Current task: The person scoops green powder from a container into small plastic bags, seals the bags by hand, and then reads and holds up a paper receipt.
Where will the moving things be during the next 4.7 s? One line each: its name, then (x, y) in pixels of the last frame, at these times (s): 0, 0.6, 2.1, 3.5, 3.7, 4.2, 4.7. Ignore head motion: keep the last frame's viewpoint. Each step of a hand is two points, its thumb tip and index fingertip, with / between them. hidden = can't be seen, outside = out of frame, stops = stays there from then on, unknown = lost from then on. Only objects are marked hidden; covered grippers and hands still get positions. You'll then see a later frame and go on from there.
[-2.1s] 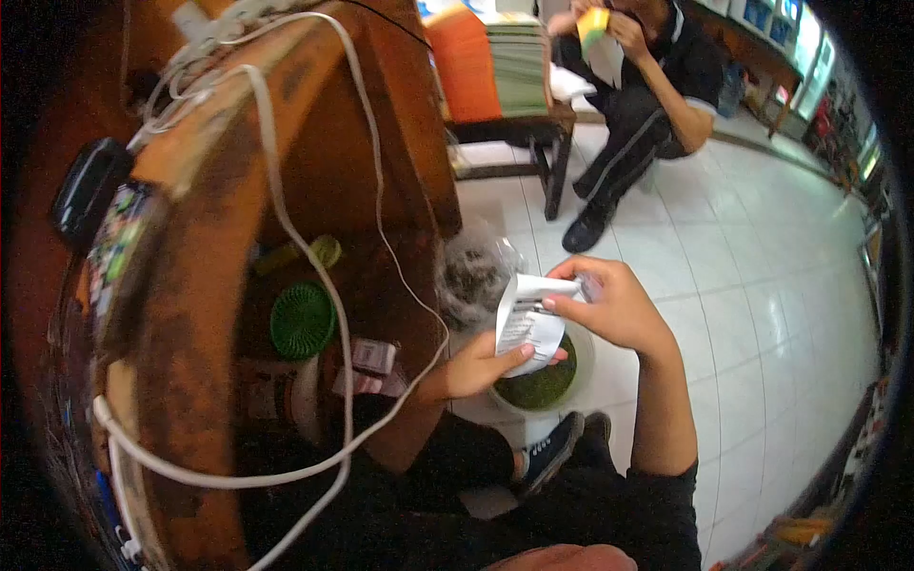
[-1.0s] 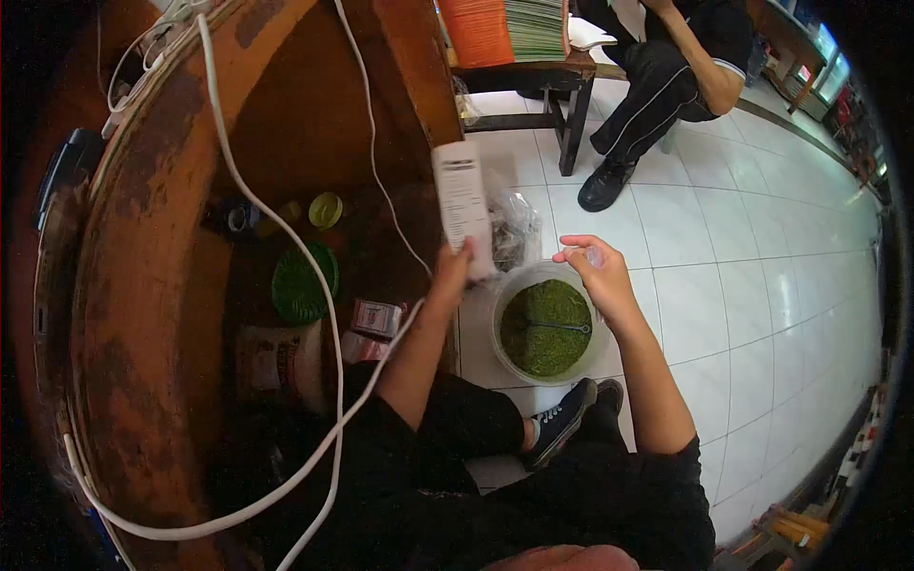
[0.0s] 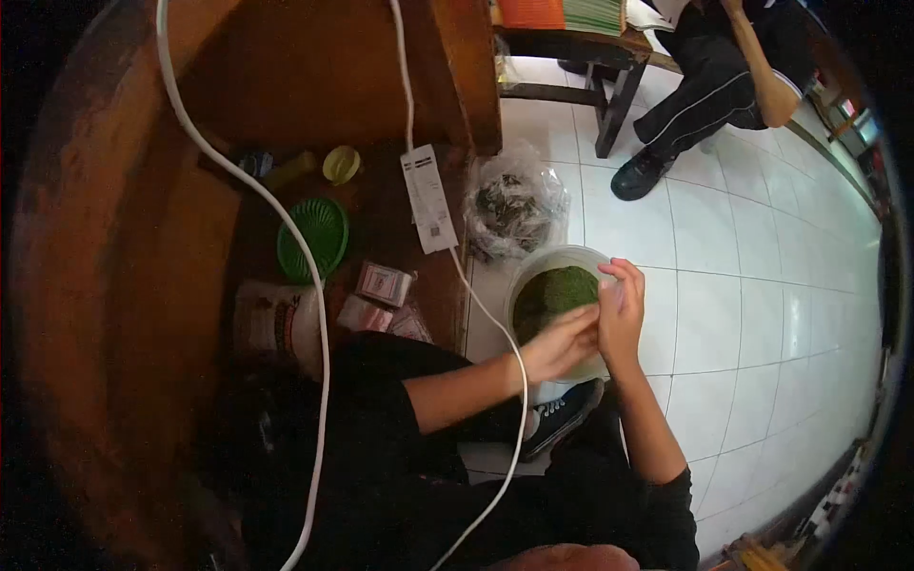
bunch of small empty plastic bags: (611, 293) (632, 317) (620, 332) hidden (588, 350) hidden hidden
small clear zip bag: hidden hidden (591, 301) (573, 320) (555, 316) (552, 324) (537, 253)
left hand: (595, 306)/(612, 306) (619, 335)/(628, 330) (582, 310)/(586, 300) (578, 300)/(568, 306) (559, 297)/(550, 310) (558, 339)/(569, 313) (535, 251)/(532, 224)
right hand: (606, 281)/(605, 271) (630, 305)/(624, 294) (595, 320)/(605, 308) (582, 330)/(573, 320) (578, 344)/(570, 336) (574, 356)/(567, 341) (560, 315)/(563, 310)

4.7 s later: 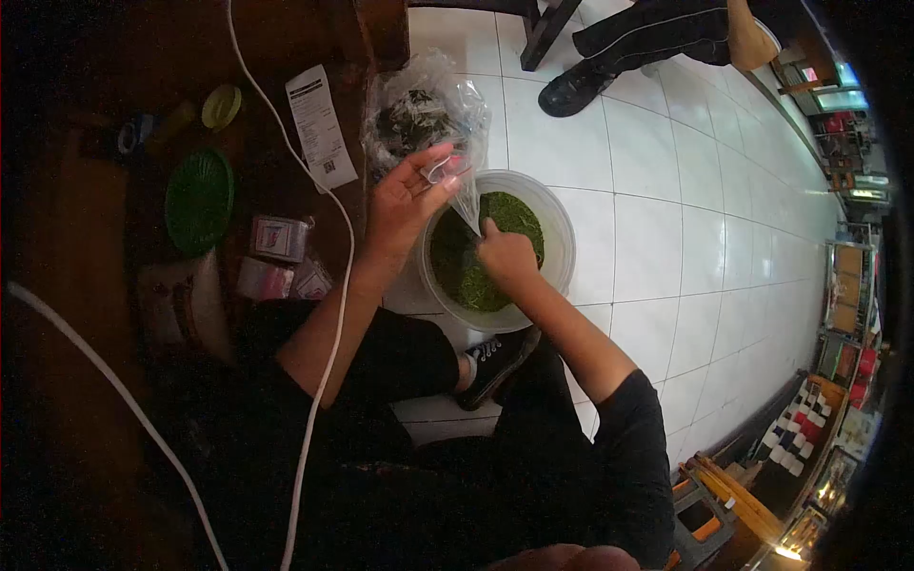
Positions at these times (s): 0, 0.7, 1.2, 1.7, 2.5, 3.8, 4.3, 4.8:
black measuring scoop: (527, 238) (528, 219) (528, 245) (537, 254) (562, 251) hidden hidden (548, 252)
bunch of small empty plastic bags: hidden hidden hidden hidden (596, 275) (572, 276) (571, 283) (561, 292)
small clear zip bag: (456, 186) (456, 193) (475, 208) (485, 219) (499, 234) (518, 254) (522, 262) (521, 276)
left hand: (453, 184)/(447, 148) (457, 188)/(453, 155) (479, 203)/(474, 175) (485, 213)/(481, 178) (507, 255)/(497, 190) (503, 237)/(501, 212) (512, 251)/(500, 211) (521, 275)/(521, 216)
right hand: (487, 250)/(489, 243) (525, 230)/(525, 223) (523, 259)/(524, 259) (520, 255)/(520, 254) (573, 268)/(573, 255) (544, 256)/(542, 252) (542, 264)/(543, 264) (535, 279)/(540, 276)

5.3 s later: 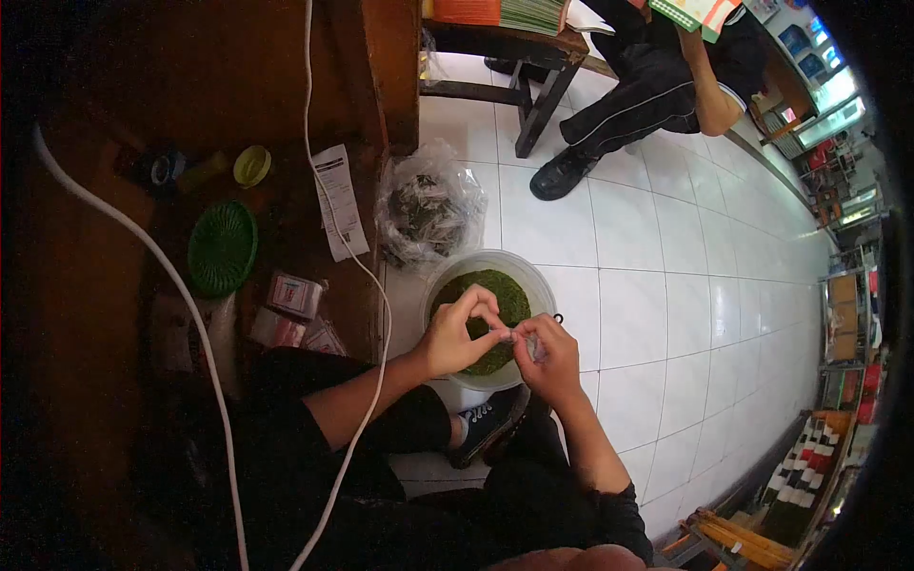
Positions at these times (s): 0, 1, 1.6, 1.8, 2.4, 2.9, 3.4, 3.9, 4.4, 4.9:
bunch of small empty plastic bags: (536, 347) (578, 323) (526, 334) (511, 339) (537, 326) (534, 333) (533, 333) (532, 333) (532, 332) (535, 340)
small clear zip bag: (508, 338) (450, 260) hidden hidden hidden hidden hidden hidden hidden hidden
small clear zip bag: hidden hidden hidden (482, 338) (501, 308) (505, 326) (501, 318) (502, 312) (505, 310) (519, 298)
left hand: (503, 332)/(494, 305) (456, 255)/(450, 251) (515, 351)/(517, 339) (505, 342)/(506, 335) (501, 317)/(495, 286) (494, 329)/(489, 323) (486, 328)/(484, 321) (491, 328)/(488, 324) (499, 330)/(496, 323) (497, 318)/(497, 304)
right hand: (517, 337)/(522, 331) (554, 309)/(557, 315) (513, 324)/(515, 308) (495, 325)/(503, 304) (516, 314)/(520, 312) (516, 324)/(530, 309) (510, 324)/(525, 321) (503, 330)/(510, 326) (512, 325)/(512, 319) (523, 327)/(517, 309)

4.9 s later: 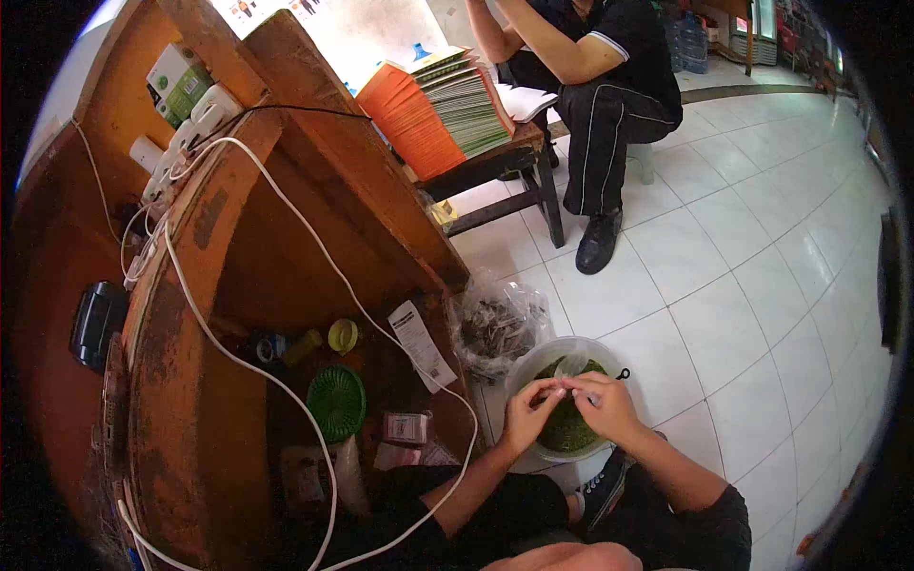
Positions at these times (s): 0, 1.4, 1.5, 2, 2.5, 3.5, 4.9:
black measuring scoop: (607, 383) (607, 383) (607, 383) (607, 383) (607, 383) (602, 382) (601, 407)
small clear zip bag: (570, 370) (566, 389) (566, 387) (555, 405) (565, 389) (544, 385) (539, 377)
left hand: (560, 393)/(558, 382) (565, 403)/(561, 400) (555, 402)/(553, 396) (550, 388)/(554, 393) (563, 399)/(557, 362) (553, 393)/(539, 376) (543, 368)/(529, 347)
right hand: (578, 392)/(568, 379) (583, 389)/(581, 387) (580, 396)/(575, 395) (571, 410)/(562, 411) (573, 410)/(576, 405) (577, 397)/(577, 388) (584, 410)/(586, 412)

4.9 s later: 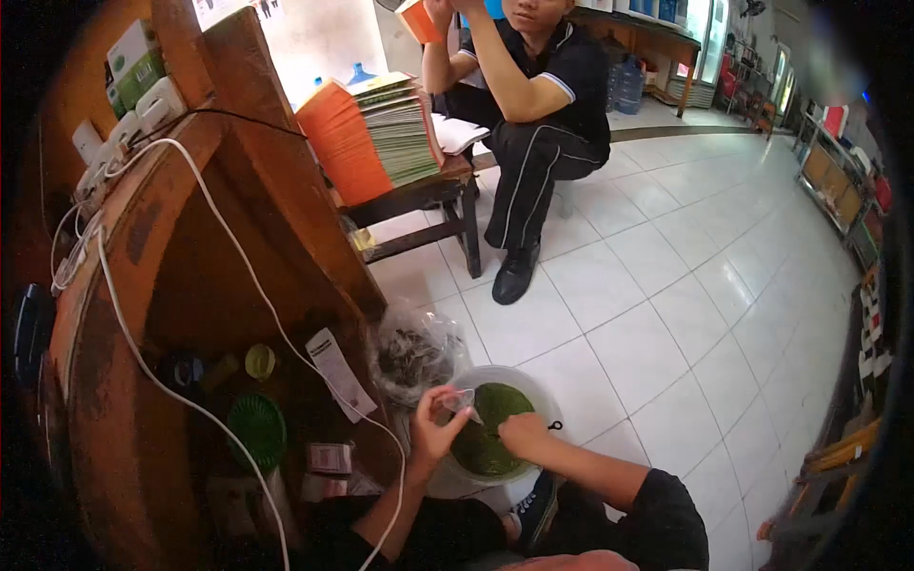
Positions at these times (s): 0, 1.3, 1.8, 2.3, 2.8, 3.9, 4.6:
black measuring scoop: (526, 431) (511, 407) hidden hidden hidden hidden hidden
bunch of small empty plastic bags: hidden (530, 413) (520, 421) (520, 412) (522, 414) (516, 417) (502, 424)
small clear zip bag: (464, 405) (476, 408) (480, 407) (489, 417) (492, 421) (485, 421) hidden
left hand: (467, 397)/(452, 376) (489, 422)/(466, 383) (491, 420)/(474, 392) (475, 411)/(476, 406) (480, 416)/(480, 412) (475, 419)/(470, 412) (509, 440)/(509, 430)
right hand: (509, 435)/(511, 437) (518, 413)/(513, 402) (511, 427)/(515, 413) (500, 408)/(497, 409) (498, 412)/(498, 410) (497, 416)/(495, 411) (495, 417)/(488, 408)

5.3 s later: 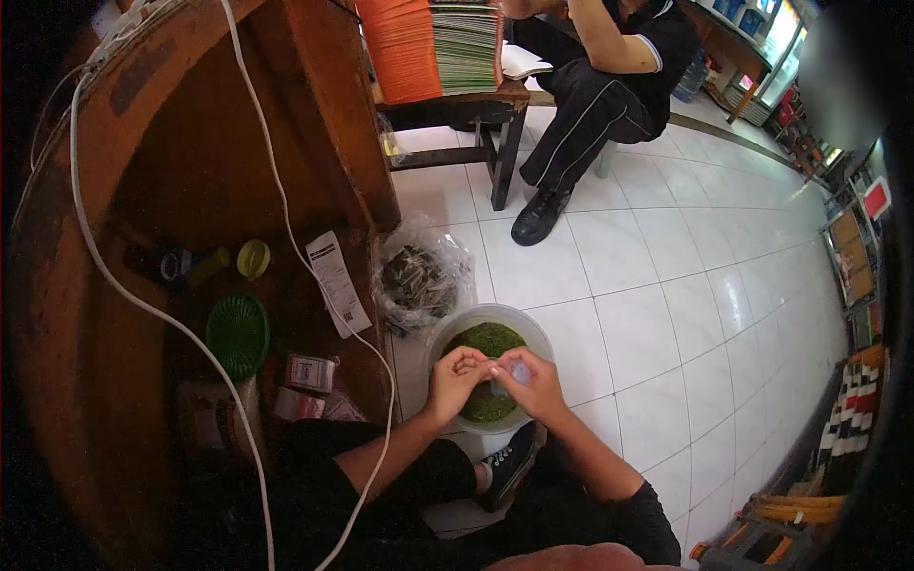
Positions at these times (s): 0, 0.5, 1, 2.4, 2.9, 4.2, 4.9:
bunch of small empty plastic bags: (521, 373) (530, 368) (534, 367) (513, 392) hidden (531, 366) (544, 368)
small clear zip bag: (497, 380) (500, 371) (494, 363) (476, 373) (477, 367) (469, 335) (483, 350)
left hand: (488, 364)/(486, 359) (489, 361)/(489, 349) (494, 366)/(493, 361) (477, 350)/(470, 356) (484, 378)/(486, 354) (471, 348)/(459, 308) (488, 364)/(478, 319)
right hand: (497, 369)/(502, 363) (503, 366)/(505, 364) (505, 361)/(512, 357) (501, 394)/(492, 385) (505, 393)/(494, 382) (522, 366)/(524, 363) (525, 363)/(524, 352)

